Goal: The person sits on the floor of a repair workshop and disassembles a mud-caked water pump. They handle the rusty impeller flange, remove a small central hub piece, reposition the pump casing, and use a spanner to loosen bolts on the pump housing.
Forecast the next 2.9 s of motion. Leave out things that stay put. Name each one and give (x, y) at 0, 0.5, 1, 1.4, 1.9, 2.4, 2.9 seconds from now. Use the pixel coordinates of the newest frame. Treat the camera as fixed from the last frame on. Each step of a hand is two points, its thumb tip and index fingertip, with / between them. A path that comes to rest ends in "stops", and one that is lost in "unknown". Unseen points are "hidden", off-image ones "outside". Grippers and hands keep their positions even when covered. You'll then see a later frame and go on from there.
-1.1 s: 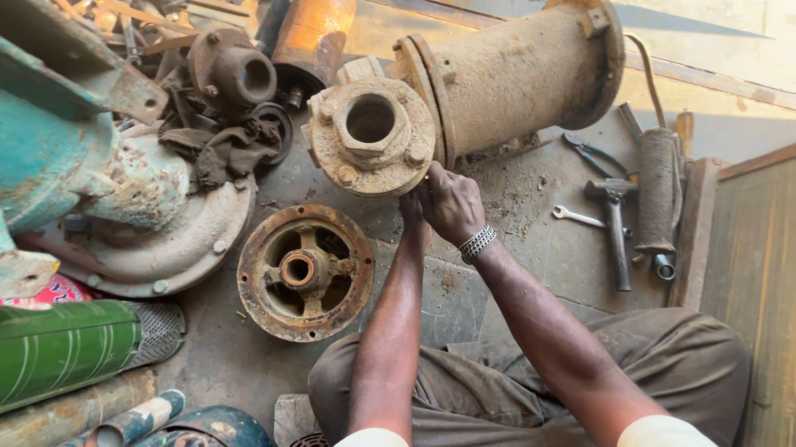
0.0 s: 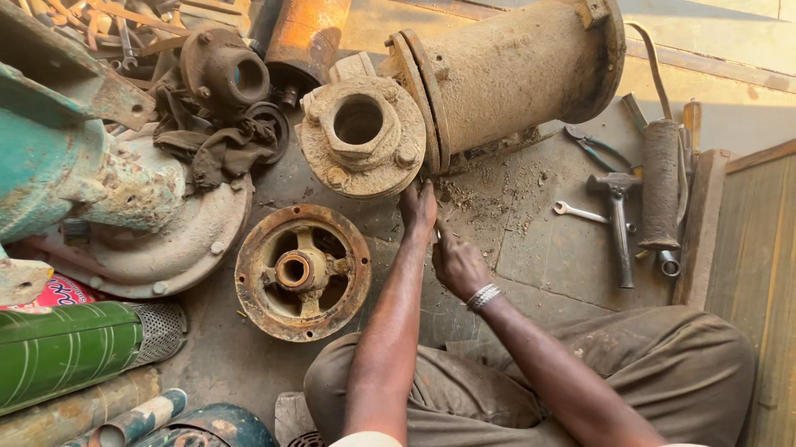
steel spanner: (437, 228) (428, 214) (433, 198) (432, 203) stops
left hand: (428, 178)/(416, 178) (437, 183)/(425, 175) (422, 173)/(420, 168) (420, 173)/(419, 168) (424, 189)/(423, 188) stops
right hand: (439, 236)/(440, 210) (424, 241)/(433, 214) (431, 199)/(437, 180) (409, 184)/(418, 181) (435, 240)/(438, 207) (424, 236)/(434, 212) (442, 233)/(439, 222)

